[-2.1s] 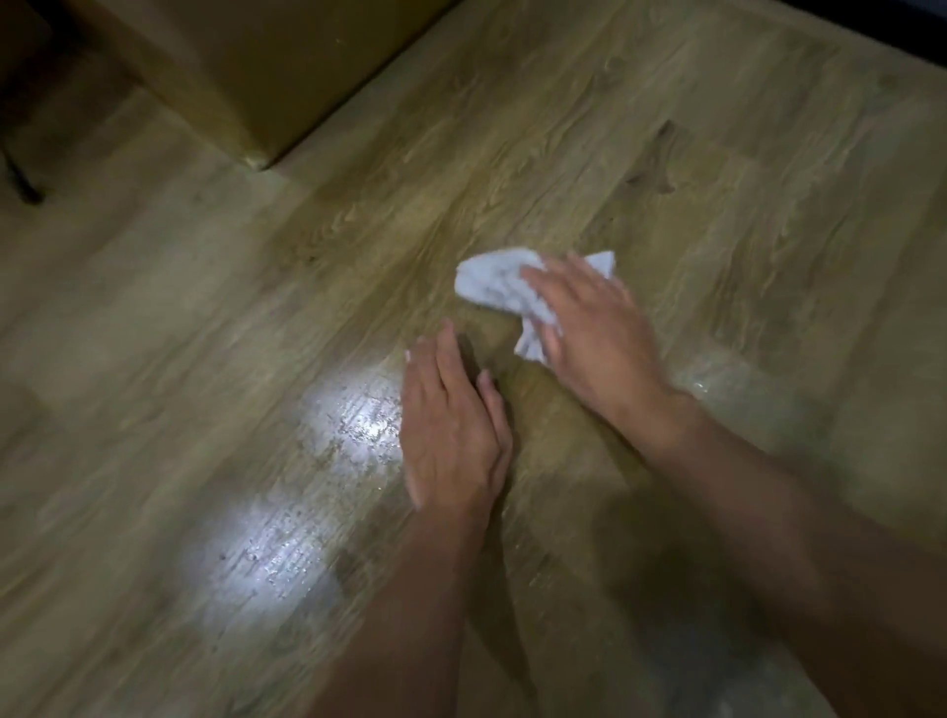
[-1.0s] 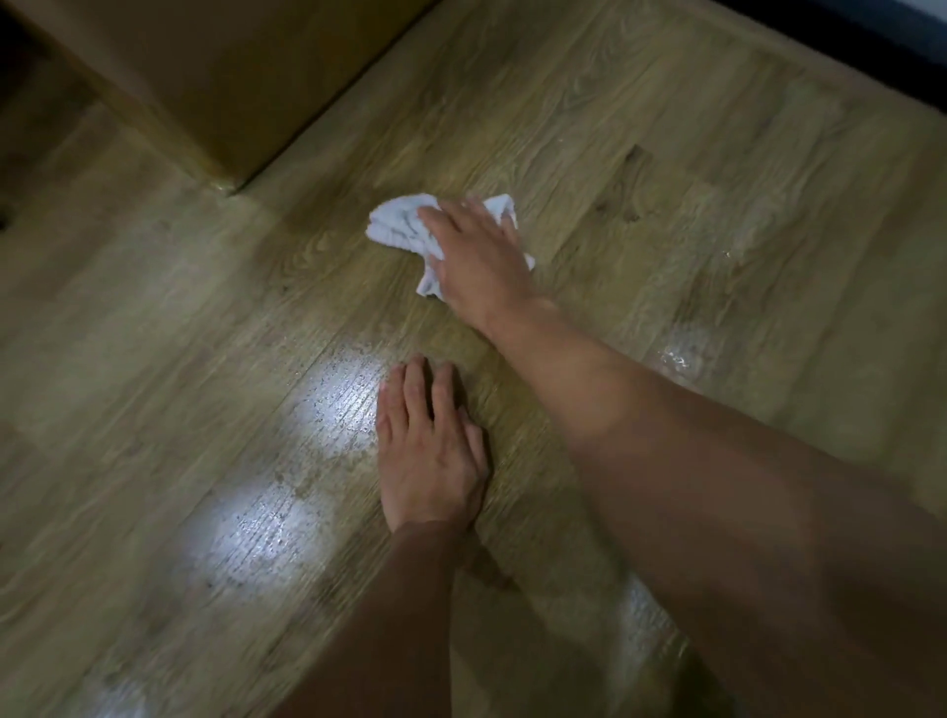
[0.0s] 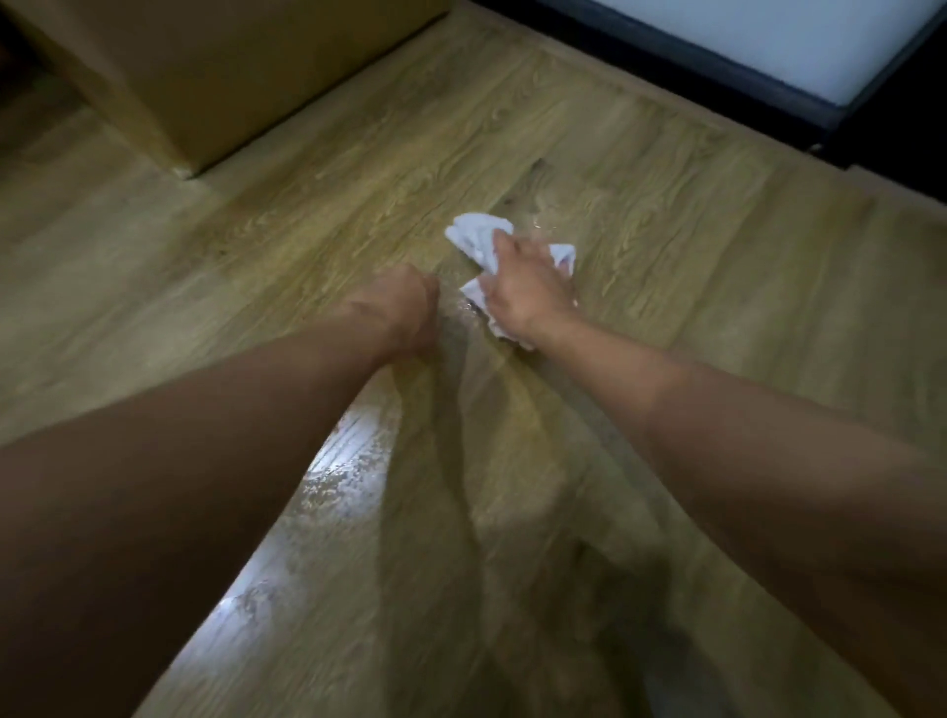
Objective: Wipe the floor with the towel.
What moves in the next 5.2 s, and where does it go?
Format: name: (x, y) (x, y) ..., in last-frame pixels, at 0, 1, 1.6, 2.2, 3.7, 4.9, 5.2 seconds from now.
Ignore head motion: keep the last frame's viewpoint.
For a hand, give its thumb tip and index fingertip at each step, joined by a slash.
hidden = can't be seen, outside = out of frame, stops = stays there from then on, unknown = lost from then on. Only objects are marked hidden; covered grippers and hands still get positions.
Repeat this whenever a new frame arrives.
white towel: (505, 269) (719, 432) (890, 552) outside outside outside outside
left hand: (436, 320)/(423, 301) (681, 472)/(668, 384) (819, 472)/(792, 432) outside outside outside outside
right hand: (485, 275)/(494, 233) (715, 451)/(715, 393) (898, 562)/(901, 515) outside outside outside outside

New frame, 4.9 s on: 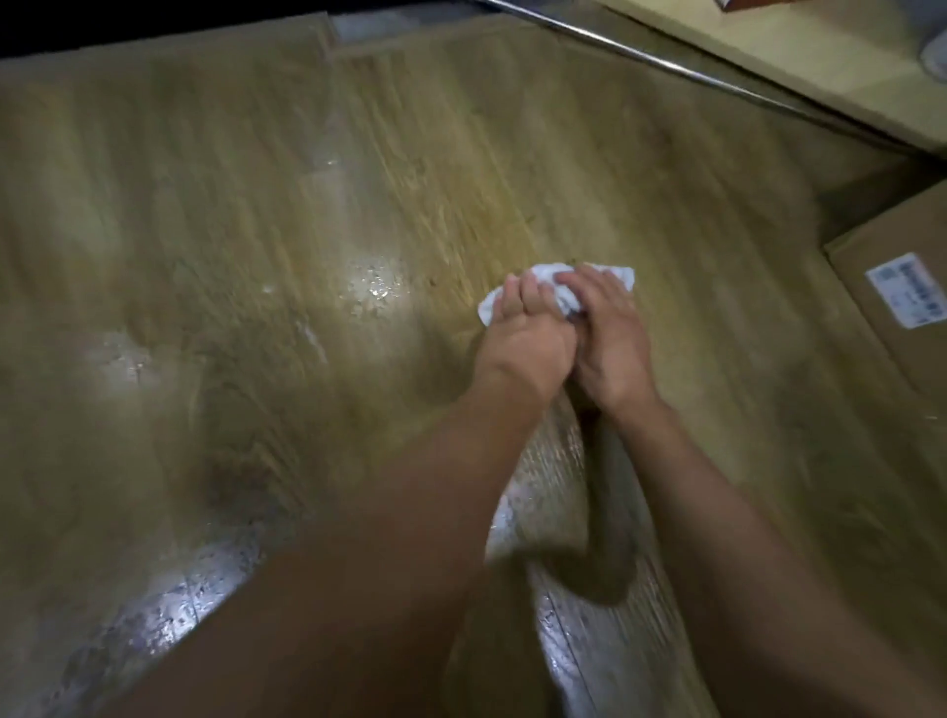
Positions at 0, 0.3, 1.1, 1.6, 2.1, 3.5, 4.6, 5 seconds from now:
white towel: (561, 295) (594, 329) (354, 285) (258, 290) (140, 317) outside outside outside
left hand: (544, 315)/(532, 281) (574, 344)/(587, 306) (344, 288)/(343, 282) (217, 279)/(231, 271) (86, 323)/(99, 294) outside outside outside
right hand: (562, 318)/(554, 283) (609, 346)/(596, 312) (355, 303)/(344, 257) (259, 301)/(240, 248) (146, 306)/(126, 258) outside outside outside

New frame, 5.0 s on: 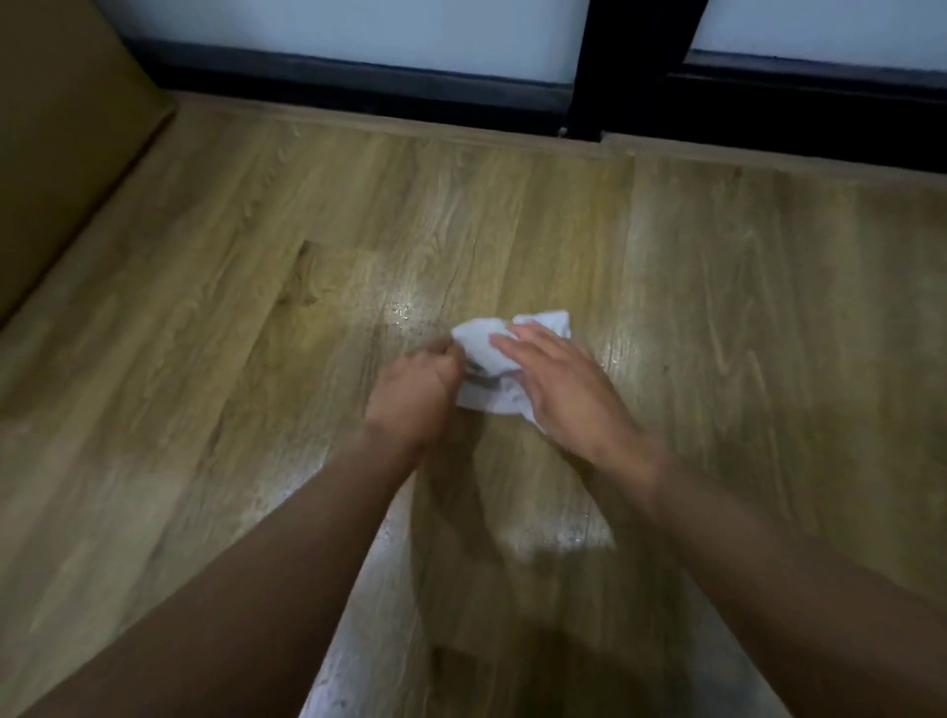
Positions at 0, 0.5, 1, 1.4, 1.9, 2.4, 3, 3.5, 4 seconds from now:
white towel: (496, 364) (448, 385) (387, 393) (296, 354) (247, 317) (209, 274) (315, 250) (395, 251) (491, 251)
left hand: (451, 369)/(461, 344) (413, 400)/(423, 362) (350, 408)/(369, 374) (281, 357)/(284, 328) (232, 331)/(229, 309) (201, 284)/(198, 270) (312, 258)/(296, 226) (383, 258)/(370, 213) (473, 258)/(465, 244)
right hand: (521, 372)/(494, 329) (472, 395)/(451, 362) (412, 398)/(395, 365) (311, 372)/(297, 335) (252, 353)/(245, 305) (204, 291)/(208, 268) (322, 259)/(316, 232) (403, 266)/(394, 233) (510, 258)/(496, 223)

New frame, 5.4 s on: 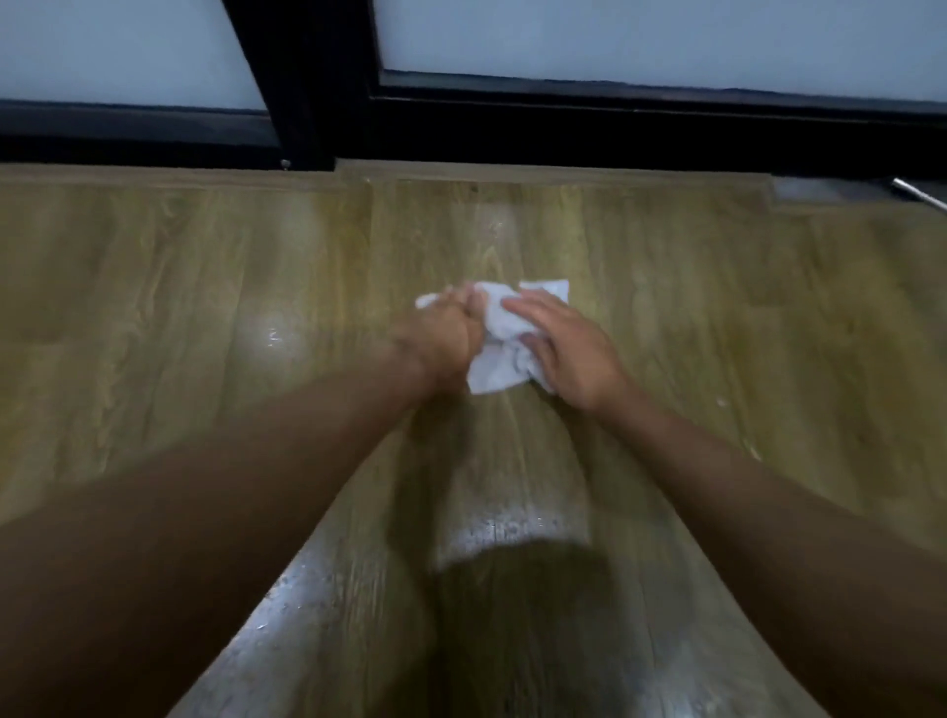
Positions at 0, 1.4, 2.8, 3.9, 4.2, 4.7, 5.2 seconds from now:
white towel: (500, 333) (740, 354) (518, 241) (293, 251) (289, 259) (154, 240) outside
left hand: (457, 340)/(453, 308) (737, 367)/(726, 306) (501, 250)/(498, 230) (283, 280)/(279, 260) (254, 267)/(253, 238) (113, 235)/(125, 217) outside
right hand: (523, 335)/(511, 309) (748, 376)/(752, 333) (519, 258)/(523, 220) (293, 271)/(284, 230) (316, 263)/(285, 219) (183, 238)/(151, 201) (13, 234)/(5, 214)

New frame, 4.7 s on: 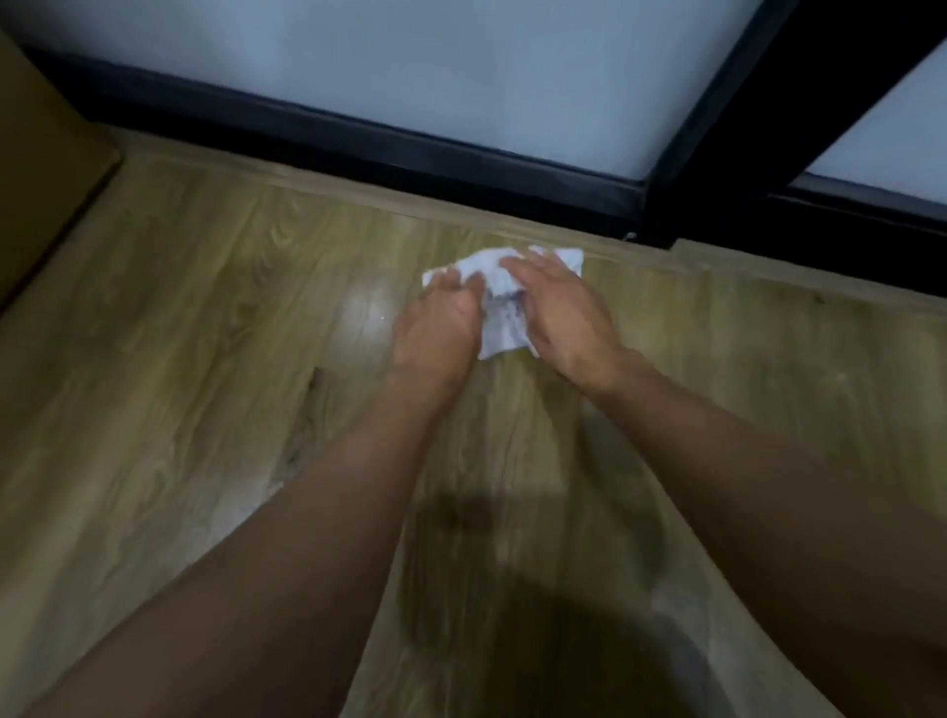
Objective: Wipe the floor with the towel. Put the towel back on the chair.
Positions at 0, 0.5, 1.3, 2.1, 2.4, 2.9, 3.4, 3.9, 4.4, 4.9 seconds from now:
white towel: (502, 296) (361, 262) (200, 270) (456, 326) (451, 240) hidden hidden hidden hidden hidden
left hand: (479, 290)/(478, 267) (331, 262)/(333, 248) (179, 290)/(172, 275) (435, 301)/(422, 315) outside/(324, 45) unknown
right hand: (528, 299)/(505, 255) (377, 265)/(364, 238) (214, 292)/(186, 246) (465, 294)/(450, 289) (480, 12)/(518, 104) unknown

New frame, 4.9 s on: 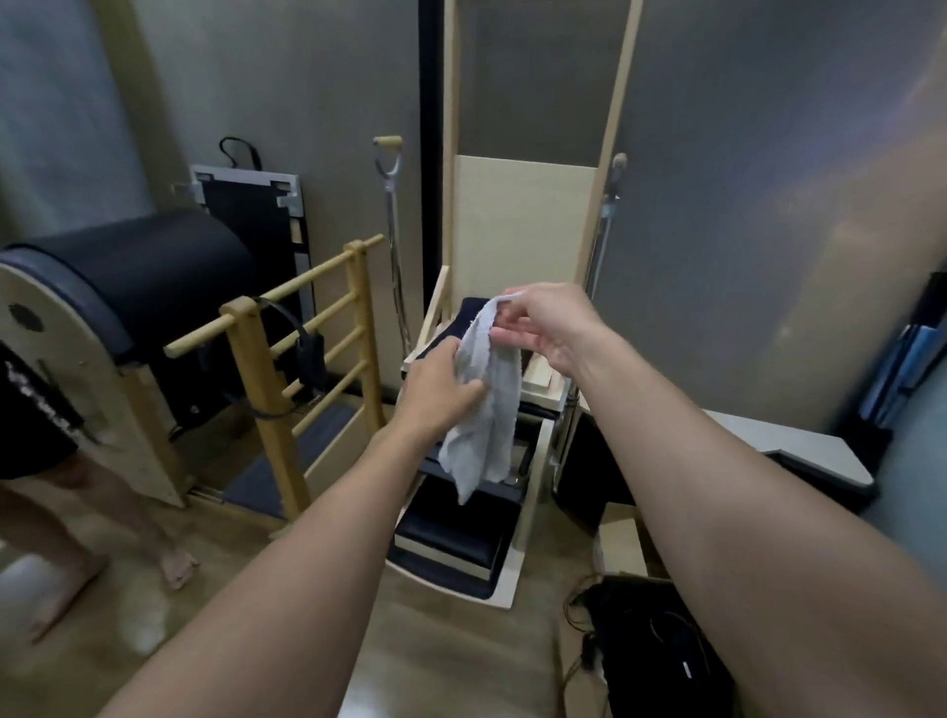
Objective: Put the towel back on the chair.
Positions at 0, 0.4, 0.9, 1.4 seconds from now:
white towel: (485, 397) (452, 302) (475, 244) (467, 312)
left hand: (486, 381)/(470, 375) (420, 253)/(433, 262) (452, 225)/(461, 231) (455, 300)/(456, 303)
right hand: (514, 327)/(501, 304) (497, 245)/(492, 247) (504, 228)/(502, 226) (495, 307)/(490, 307)

